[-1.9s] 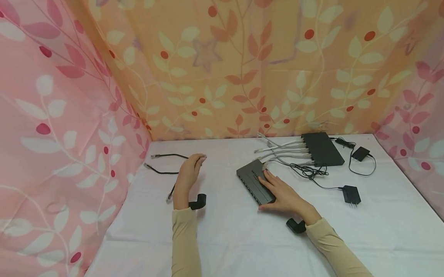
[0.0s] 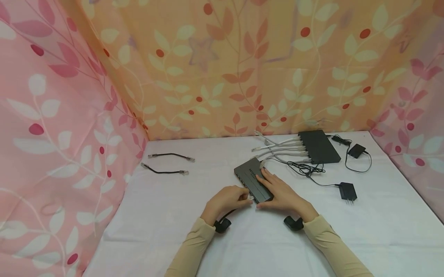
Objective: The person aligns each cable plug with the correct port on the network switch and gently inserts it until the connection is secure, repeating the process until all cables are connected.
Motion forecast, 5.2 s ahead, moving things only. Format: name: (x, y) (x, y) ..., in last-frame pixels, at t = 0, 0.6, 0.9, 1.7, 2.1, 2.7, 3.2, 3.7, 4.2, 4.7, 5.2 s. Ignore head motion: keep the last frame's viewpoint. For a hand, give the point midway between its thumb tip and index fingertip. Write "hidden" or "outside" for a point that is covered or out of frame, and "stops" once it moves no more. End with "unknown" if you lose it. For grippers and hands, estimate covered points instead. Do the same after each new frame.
left hand: (247, 204) (249, 207) (250, 207) (251, 205) (253, 204) (255, 204) (249, 200) (222, 181) (195, 169) (176, 170) (177, 174)

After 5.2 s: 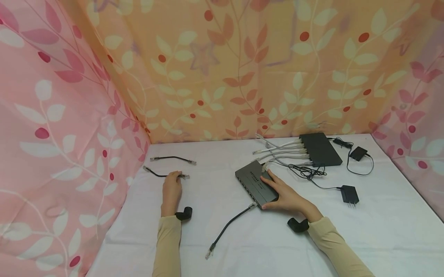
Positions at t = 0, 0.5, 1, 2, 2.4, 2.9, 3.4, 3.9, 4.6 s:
short black ethernet cable: (165, 176) (165, 179) (169, 183) (185, 190) (194, 196) (207, 199) (214, 203) (218, 208) (218, 208)
left hand: (178, 176) (183, 177) (189, 178) (211, 185) (222, 192) (237, 196) (244, 199) (247, 200) (247, 200)

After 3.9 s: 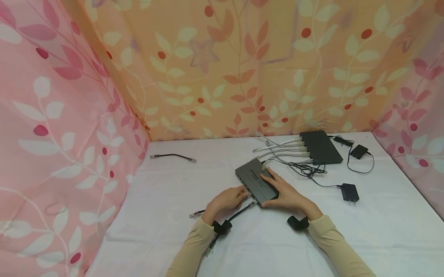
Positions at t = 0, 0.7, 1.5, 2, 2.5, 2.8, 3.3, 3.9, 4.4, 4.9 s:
left hand: (247, 198) (247, 198) (248, 198) (248, 197) (249, 197) (242, 193) (229, 186) (213, 178) (201, 174) (190, 169)

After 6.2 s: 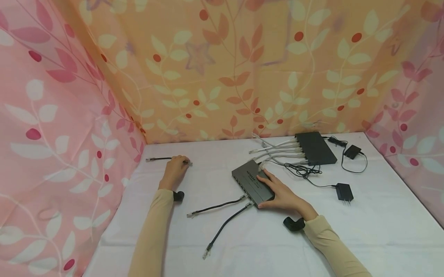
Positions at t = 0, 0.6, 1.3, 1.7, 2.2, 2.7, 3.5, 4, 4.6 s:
short black ethernet cable: (169, 158) (168, 166) (170, 181) (173, 186) (179, 189) (186, 190) (199, 196) (206, 198) (210, 201)
left hand: (187, 164) (189, 167) (193, 167) (197, 171) (202, 179) (211, 183) (226, 189) (233, 192) (237, 192)

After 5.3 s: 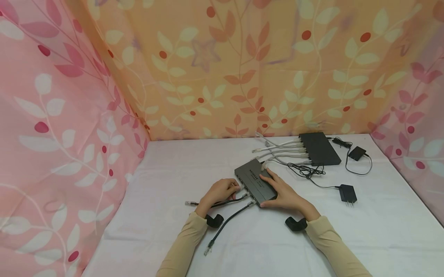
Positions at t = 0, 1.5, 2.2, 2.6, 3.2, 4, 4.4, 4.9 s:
gray network switch: (255, 182) hidden hidden (256, 182) (255, 182) (253, 182) (250, 182) (243, 183)
short black ethernet cable: (213, 201) (214, 202) (215, 200) (214, 198) (215, 197) (210, 193) (207, 185) (202, 180)
left hand: (239, 190) (241, 190) (242, 189) (243, 189) (244, 189) (239, 187) (234, 184) (227, 182)

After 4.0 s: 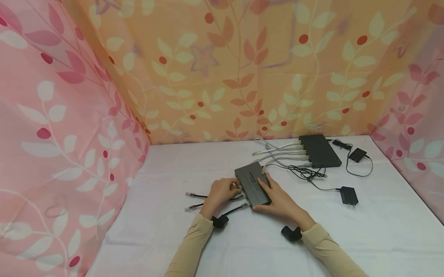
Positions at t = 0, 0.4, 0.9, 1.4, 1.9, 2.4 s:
gray network switch: (253, 185) (250, 185) (243, 185) (242, 185) stops
short black ethernet cable: (211, 196) (208, 188) (202, 183) stops
left hand: (240, 190) (234, 187) (227, 185) (226, 184) stops
right hand: (256, 194) (255, 196) (249, 197) (247, 197) unknown

